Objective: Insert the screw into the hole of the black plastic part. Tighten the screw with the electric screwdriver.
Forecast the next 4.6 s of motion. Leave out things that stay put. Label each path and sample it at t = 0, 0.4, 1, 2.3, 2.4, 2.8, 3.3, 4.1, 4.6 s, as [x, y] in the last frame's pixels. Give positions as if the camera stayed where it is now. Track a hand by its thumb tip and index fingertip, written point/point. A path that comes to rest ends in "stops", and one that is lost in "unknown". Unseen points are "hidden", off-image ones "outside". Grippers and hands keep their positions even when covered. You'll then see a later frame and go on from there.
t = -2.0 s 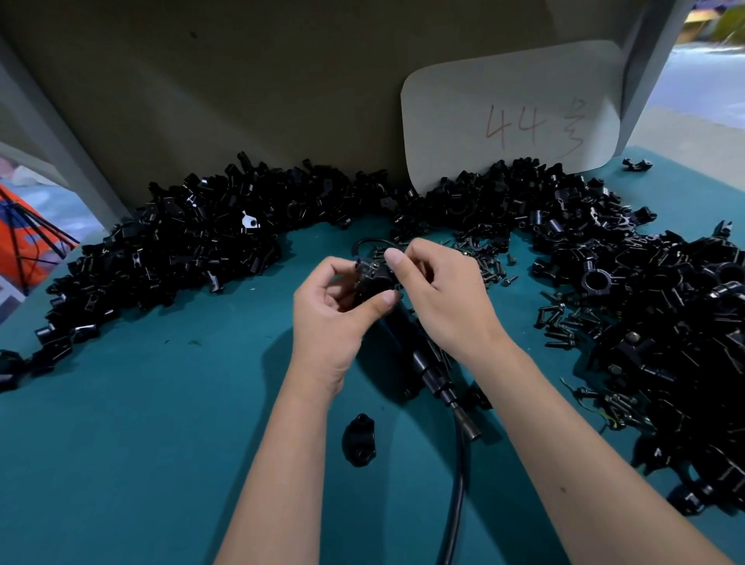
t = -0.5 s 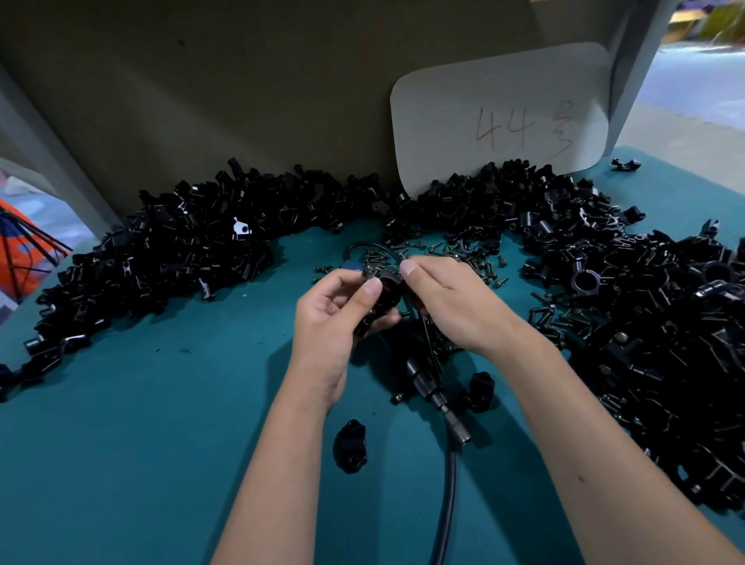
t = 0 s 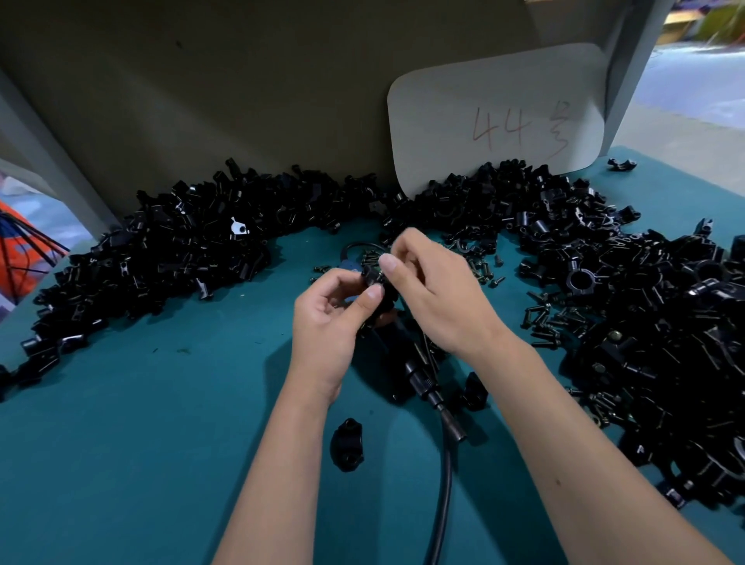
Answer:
black plastic ring clamp with screws: [378, 288] [377, 281] [375, 289] [363, 293] [360, 294] [358, 289] [310, 312] [359, 342] [361, 349]
blue corded electric screwdriver: [398, 346] [398, 346] [398, 346] [398, 346] [398, 346] [398, 346] [392, 306] [534, 228] [525, 230]
left hand: [379, 289]/[373, 287] [378, 298]/[367, 276] [376, 295]/[366, 281] [375, 299]/[367, 287] [365, 298]/[360, 287] [352, 284]/[346, 280] [307, 281]/[309, 293] [370, 322]/[373, 325] [377, 327]/[383, 331]
right hand: [383, 257]/[399, 277] [378, 269]/[390, 281] [386, 271]/[378, 272] [369, 276]/[382, 300] [368, 285]/[378, 295] [384, 231]/[414, 293] [376, 295]/[388, 302] [532, 169]/[522, 205] [507, 185]/[511, 210]

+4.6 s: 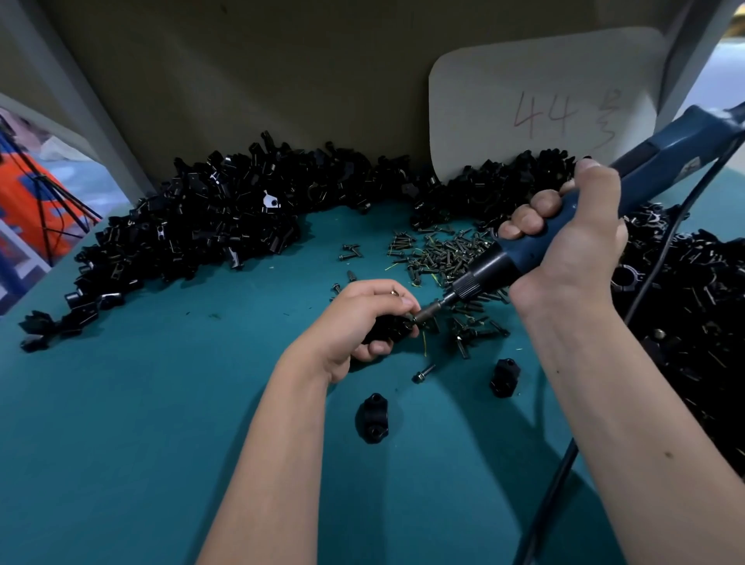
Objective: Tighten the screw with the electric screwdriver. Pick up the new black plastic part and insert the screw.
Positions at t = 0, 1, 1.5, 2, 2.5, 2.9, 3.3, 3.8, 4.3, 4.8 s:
black plastic ring clamp with screws: [390, 327] [404, 336] [412, 338] [412, 333] [402, 315] [384, 293] [345, 295] [376, 281] [390, 258] [393, 263]
blue corded electric screwdriver: [582, 213] [579, 213] [598, 213] [609, 210] [573, 233] [556, 248] [523, 260] [462, 297] [464, 316] [464, 316]
left hand: [408, 307]/[414, 311] [411, 317]/[414, 316] [438, 308]/[440, 337] [433, 303]/[435, 329] [403, 281]/[398, 304] [399, 275]/[395, 297] [327, 255]/[347, 272] [368, 252]/[382, 262] [399, 262]/[391, 247] [398, 262]/[392, 253]
right hand: [561, 168]/[562, 195] [564, 164]/[567, 194] [652, 142]/[606, 164] [658, 143]/[605, 179] [642, 152]/[580, 202] [610, 164]/[558, 212] [498, 218]/[517, 229] [435, 244]/[462, 223] [409, 258]/[404, 244] [407, 255]/[400, 238]

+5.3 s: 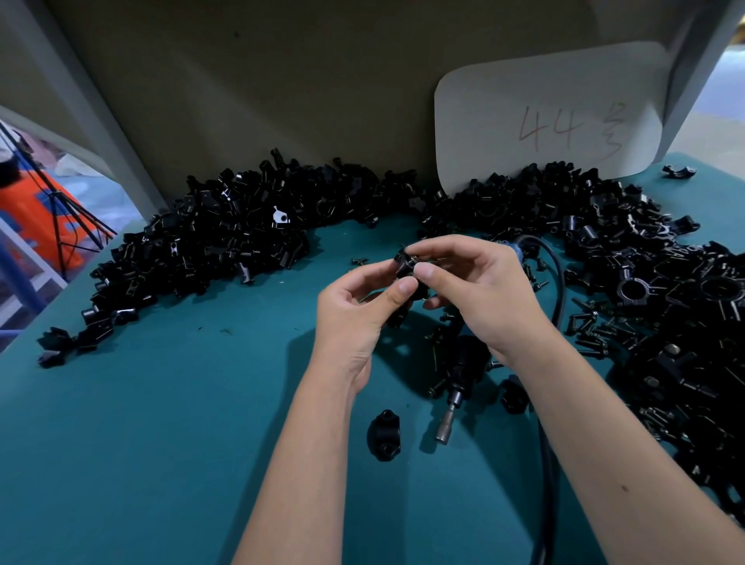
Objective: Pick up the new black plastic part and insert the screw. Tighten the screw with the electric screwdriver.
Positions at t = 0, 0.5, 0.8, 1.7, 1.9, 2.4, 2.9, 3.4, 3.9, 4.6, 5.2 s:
black plastic ring clamp with screws: [407, 277] [405, 280] [404, 285] [405, 291] [408, 293] [416, 303] [410, 301] [408, 306] [402, 291] [376, 285] [384, 297]
blue corded electric screwdriver: [475, 337] [475, 337] [475, 337] [475, 337] [475, 337] [475, 337] [475, 337] [475, 337] [475, 337] [485, 323] [555, 254]
left hand: [417, 282]/[403, 264] [413, 288]/[401, 269] [414, 294]/[401, 275] [412, 298]/[406, 271] [416, 302]/[412, 282] [420, 303]/[417, 294] [419, 308]/[417, 287] [417, 316]/[409, 299] [416, 310]/[395, 293] [377, 276]/[375, 278] [407, 285]/[385, 296]
right hand: [418, 268]/[410, 250] [420, 266]/[408, 260] [417, 272]/[409, 266] [408, 271]/[416, 283] [411, 275]/[413, 281] [410, 274]/[423, 288] [408, 254]/[439, 299] [409, 271]/[420, 291] [407, 258]/[431, 297] [450, 290]/[517, 269] [577, 180]/[550, 203]

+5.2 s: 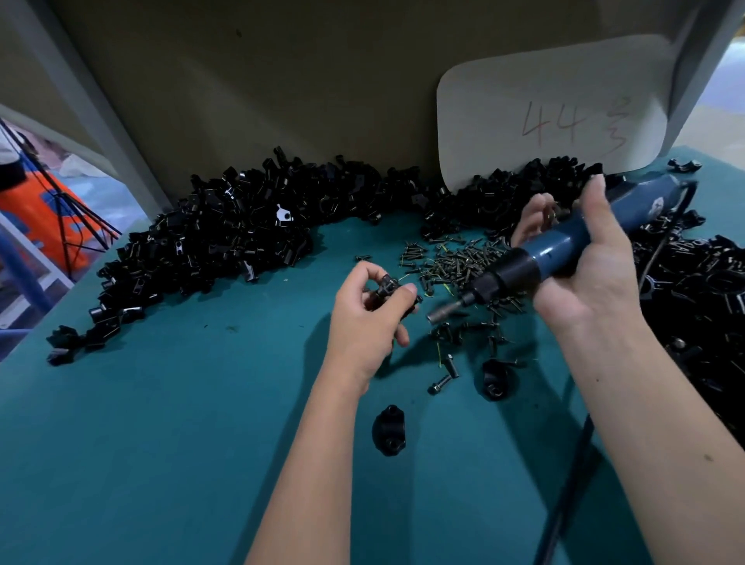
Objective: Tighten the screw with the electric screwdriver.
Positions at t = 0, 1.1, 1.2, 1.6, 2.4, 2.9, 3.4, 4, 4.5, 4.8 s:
black plastic ring clamp with screws: [388, 294] [410, 315] [411, 315] [414, 317] [407, 320] [409, 321] [410, 320] [416, 320] [414, 321] [379, 307]
blue corded electric screwdriver: [559, 248] [583, 255] [583, 256] [583, 258] [569, 260] [567, 260] [566, 255] [572, 259] [582, 235] [549, 248]
left hand: [411, 281]/[389, 292] [435, 321]/[433, 323] [435, 321]/[433, 324] [432, 324]/[428, 326] [427, 323]/[423, 326] [426, 324]/[426, 327] [428, 321]/[428, 324] [434, 322]/[430, 323] [436, 329]/[432, 332] [387, 291]/[384, 298]
right hand: [581, 174]/[554, 197] [583, 205]/[587, 223] [583, 206]/[586, 222] [577, 212]/[583, 225] [564, 216]/[567, 229] [562, 217]/[562, 232] [563, 215]/[564, 233] [571, 218]/[578, 237] [595, 168]/[591, 206] [570, 167]/[550, 201]

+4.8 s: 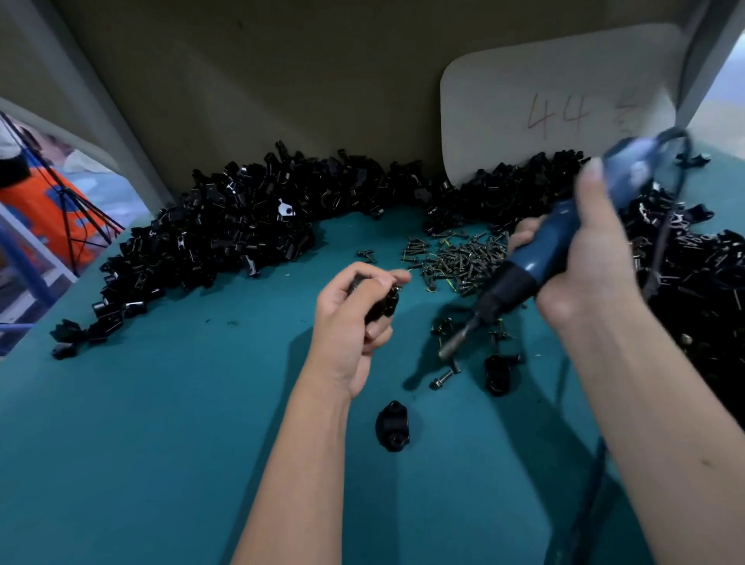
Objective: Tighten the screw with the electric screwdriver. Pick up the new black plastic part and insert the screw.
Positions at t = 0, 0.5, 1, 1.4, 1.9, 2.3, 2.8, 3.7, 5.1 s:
black plastic ring clamp with screws: [381, 302] [406, 319] [384, 304] [383, 306] [393, 326] [399, 329] [396, 322] [395, 316] [377, 297]
blue corded electric screwdriver: [554, 241] [484, 255] [498, 263] [521, 263] [580, 238] [578, 240] [574, 242] [592, 232] [470, 276]
left hand: [389, 285]/[386, 292] [418, 296]/[418, 303] [387, 279]/[391, 288] [390, 289]/[390, 295] [391, 291]/[388, 315] [401, 306]/[382, 329] [406, 310]/[390, 332] [412, 307]/[401, 330] [365, 279]/[376, 301]
right hand: [576, 159]/[555, 194] [469, 217]/[482, 225] [558, 213]/[493, 220] [581, 204]/[517, 220] [575, 185]/[585, 205] [572, 190]/[576, 206] [566, 191]/[574, 210] [590, 173]/[589, 195] [504, 217]/[469, 238]

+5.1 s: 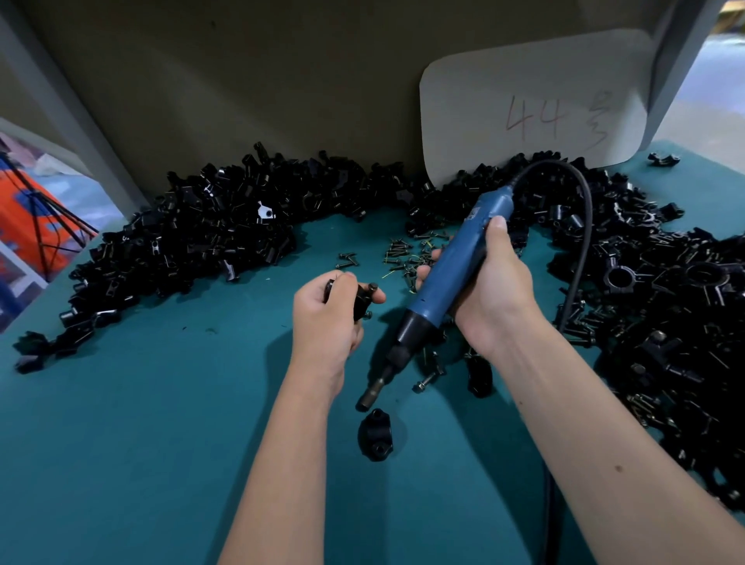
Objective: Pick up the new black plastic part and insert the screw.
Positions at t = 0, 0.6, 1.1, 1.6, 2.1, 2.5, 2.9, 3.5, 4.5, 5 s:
black plastic ring clamp with screws: [359, 301] [372, 305] [366, 312] [369, 310] [375, 309] [375, 302] [381, 301] [378, 302] [377, 289] [384, 295]
blue corded electric screwdriver: [451, 277] [432, 330] stops
left hand: [346, 283]/[357, 304] [364, 283]/[360, 312] [356, 273]/[361, 301] [340, 266]/[368, 294] [337, 254]/[381, 299] [371, 268]/[394, 275] [395, 290]/[405, 275] [391, 293]/[402, 272] [405, 295]/[388, 266] [406, 298]/[406, 298]
right hand: [483, 218]/[450, 239] [403, 258]/[409, 275] [372, 292]/[389, 308] [383, 283]/[376, 291] [368, 292]/[385, 297] [396, 268]/[379, 275] [399, 259]/[394, 274] [389, 265]/[399, 282] [390, 261]/[400, 275] [399, 263]/[402, 276]

